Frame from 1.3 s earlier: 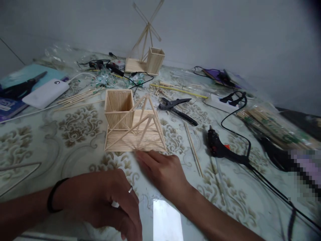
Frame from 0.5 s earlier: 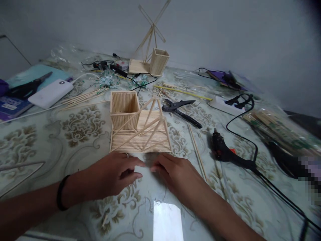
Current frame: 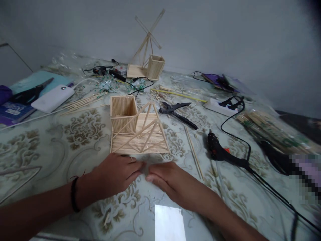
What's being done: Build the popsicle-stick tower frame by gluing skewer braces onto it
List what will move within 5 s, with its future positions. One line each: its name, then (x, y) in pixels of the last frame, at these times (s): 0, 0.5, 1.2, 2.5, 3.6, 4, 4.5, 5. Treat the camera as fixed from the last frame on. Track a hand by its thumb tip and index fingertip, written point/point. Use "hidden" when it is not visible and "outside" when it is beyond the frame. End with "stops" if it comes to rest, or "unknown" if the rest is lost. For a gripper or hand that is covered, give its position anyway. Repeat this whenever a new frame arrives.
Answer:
left hand: (139, 171)/(142, 170) (147, 191)/(145, 177) (141, 201)/(142, 224) (145, 193)/(138, 202) (140, 185)/(154, 189) (141, 229)/(163, 175) (132, 189)/(160, 159) (143, 182)/(151, 163)
right hand: (143, 177)/(149, 188) (139, 180)/(134, 180) (174, 156)/(160, 149) (149, 186)/(145, 193) (159, 173)/(156, 173) (153, 178)/(150, 178) (170, 158)/(173, 172) (156, 185)/(156, 189)

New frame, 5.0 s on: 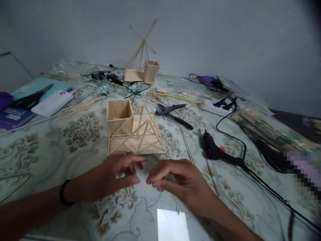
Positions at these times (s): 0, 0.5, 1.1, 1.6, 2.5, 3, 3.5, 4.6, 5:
left hand: (138, 182)/(147, 164) (139, 176)/(141, 175) (129, 177)/(140, 173) (117, 140)/(118, 137) (121, 141)/(122, 144) (121, 141)/(122, 144) (121, 141)/(123, 144) (121, 143)/(122, 146) (119, 148)/(118, 154)
right hand: (149, 183)/(149, 188) (143, 175)/(144, 177) (157, 163)/(156, 176) (178, 166)/(179, 166) (192, 144)/(199, 162) (191, 139)/(192, 135) (201, 126)/(199, 133) (160, 145)/(158, 143) (157, 152)/(158, 155)

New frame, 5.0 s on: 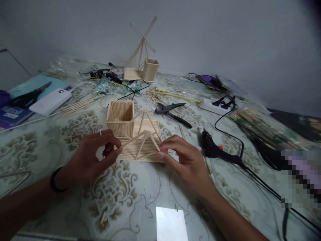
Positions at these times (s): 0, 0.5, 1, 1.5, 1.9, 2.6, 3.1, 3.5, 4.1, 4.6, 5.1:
right hand: (156, 150)/(157, 153) (157, 150)/(158, 153) (157, 151)/(159, 156) (158, 151)/(159, 154) (158, 152)/(157, 152) (158, 151)/(160, 156) (157, 152)/(156, 146) (157, 151)/(157, 152) (158, 152)/(159, 154) (158, 151)/(160, 151) (161, 147)/(160, 149)

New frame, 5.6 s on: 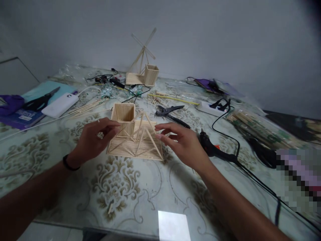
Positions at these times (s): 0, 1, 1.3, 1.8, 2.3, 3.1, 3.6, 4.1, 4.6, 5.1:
left hand: (119, 129)/(121, 129) (123, 130)/(124, 131) (123, 131)/(124, 132) (115, 129)/(121, 135) (129, 152)/(130, 153) (131, 153)/(134, 155) (131, 153)/(136, 155) stops
right hand: (156, 134)/(154, 131) (152, 132)/(153, 135) (153, 132)/(152, 134) (165, 154)/(159, 157) (148, 168)/(137, 161) (144, 167)/(137, 162) (145, 169)/(138, 163) (145, 168)/(138, 160) (142, 171)/(137, 163) (145, 169)/(136, 160)

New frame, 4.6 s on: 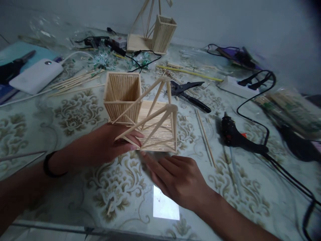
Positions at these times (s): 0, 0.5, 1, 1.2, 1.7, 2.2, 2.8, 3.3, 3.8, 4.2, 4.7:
left hand: (135, 144)/(141, 147) (135, 145)/(142, 146) (135, 148)/(143, 137) (139, 150)/(143, 134) (139, 146)/(143, 137) (137, 150)/(141, 141) (122, 149)/(139, 139) (129, 147)/(140, 142) (129, 144)/(136, 144) (126, 149)/(134, 140) (119, 111)/(121, 109)
right hand: (149, 165)/(142, 154) (151, 161)/(139, 150) (156, 162)/(148, 152) (157, 158)/(148, 148) (159, 161)/(147, 149) (206, 127)/(199, 127) (146, 133)/(148, 134) (146, 133)/(145, 133) (147, 133)/(144, 132) (156, 131)/(152, 129) (164, 120)/(172, 123)

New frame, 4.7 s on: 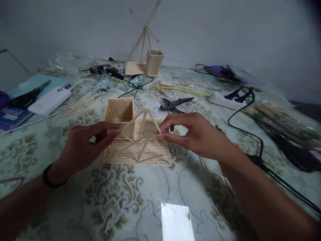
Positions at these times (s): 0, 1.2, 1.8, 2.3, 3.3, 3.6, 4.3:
right hand: (153, 138)/(162, 139) (154, 141)/(159, 145) (154, 142)/(155, 148) (149, 146)/(151, 150) (164, 144)/(162, 147) (165, 144)/(166, 145) (160, 139)/(163, 143)

